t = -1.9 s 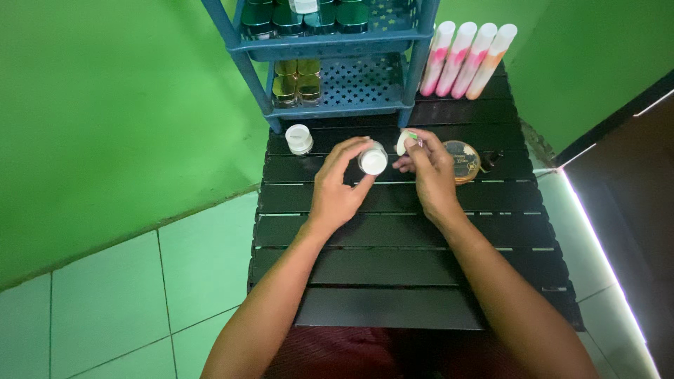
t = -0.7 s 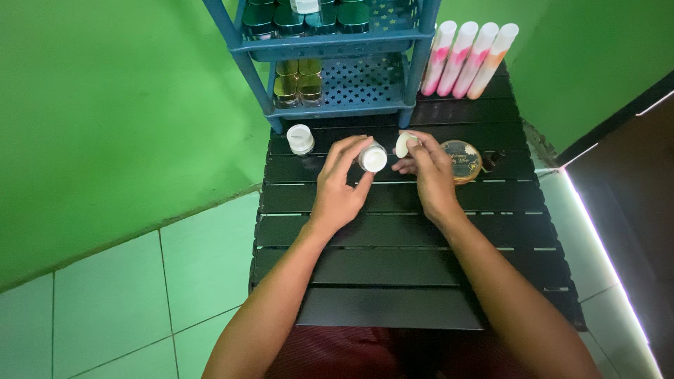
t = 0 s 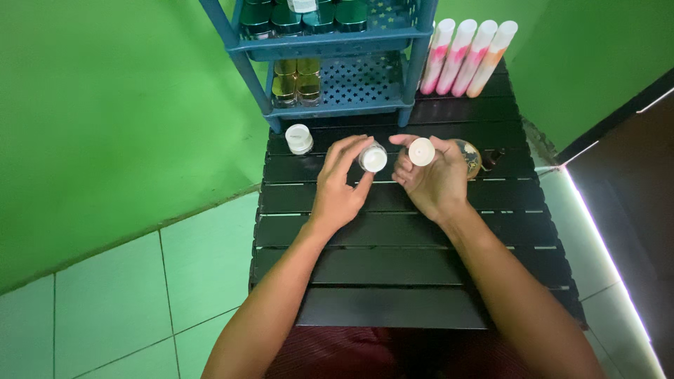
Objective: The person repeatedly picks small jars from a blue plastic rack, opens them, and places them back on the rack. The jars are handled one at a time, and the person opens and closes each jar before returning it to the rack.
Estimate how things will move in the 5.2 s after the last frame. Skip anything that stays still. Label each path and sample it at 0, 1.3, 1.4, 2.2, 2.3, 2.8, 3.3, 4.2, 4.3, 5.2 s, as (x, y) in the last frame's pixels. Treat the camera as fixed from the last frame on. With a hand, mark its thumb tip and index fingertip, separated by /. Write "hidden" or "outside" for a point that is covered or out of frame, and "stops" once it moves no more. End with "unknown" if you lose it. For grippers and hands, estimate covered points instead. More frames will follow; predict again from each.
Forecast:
small frosted cream jar: (373, 158) (382, 162) (383, 163) (383, 163) (383, 163) (371, 157) (362, 148) (361, 156) stops
shiny silver jar lid with white lining: (421, 152) (421, 154) (421, 154) (421, 155) (422, 155) (413, 147) (404, 142) (381, 156) (379, 156) (380, 162)
left hand: (372, 172)/(370, 138) (386, 180)/(378, 144) (384, 180)/(379, 145) (383, 180)/(381, 143) (384, 180)/(380, 143) (379, 174)/(364, 136) (360, 158)/(359, 132) (350, 150)/(356, 146) (350, 150)/(356, 145) (356, 151)/(359, 152)
right hand: (435, 136)/(396, 140) (434, 138)/(395, 142) (435, 138)/(396, 142) (434, 139)/(397, 143) (434, 139)/(396, 144) (412, 154)/(407, 129) (399, 157)/(404, 125) (377, 176)/(381, 140) (376, 176)/(380, 141) (377, 181)/(379, 147)

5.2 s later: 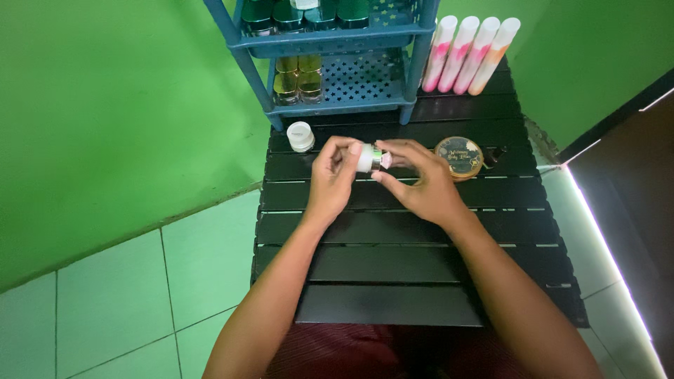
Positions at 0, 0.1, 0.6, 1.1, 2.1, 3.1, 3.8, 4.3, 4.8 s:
small frosted cream jar: (363, 158) (366, 155) (371, 155) (370, 156) (375, 159) (364, 148) (343, 76) (342, 71) (338, 71)
shiny silver jar lid with white lining: (380, 159) (382, 156) (389, 156) (387, 157) (391, 159) (371, 136) (345, 65) (342, 64) (336, 60)
small white jar with white lid: (300, 136) (300, 136) (300, 136) (300, 136) (300, 136) (300, 136) (297, 129) (298, 128) (316, 127)
left hand: (356, 148)/(359, 149) (361, 150)/(363, 139) (367, 153)/(370, 136) (365, 153)/(371, 140) (374, 156)/(379, 146) (377, 173)/(347, 126) (317, 138)/(284, 119) (315, 141)/(287, 120) (334, 141)/(301, 112)
right hand: (378, 179)/(379, 144) (380, 173)/(382, 143) (392, 169)/(394, 142) (403, 145)/(387, 164) (386, 163)/(397, 164) (366, 155)/(375, 135) (341, 80)/(348, 60) (345, 74)/(347, 58) (344, 110)/(350, 89)

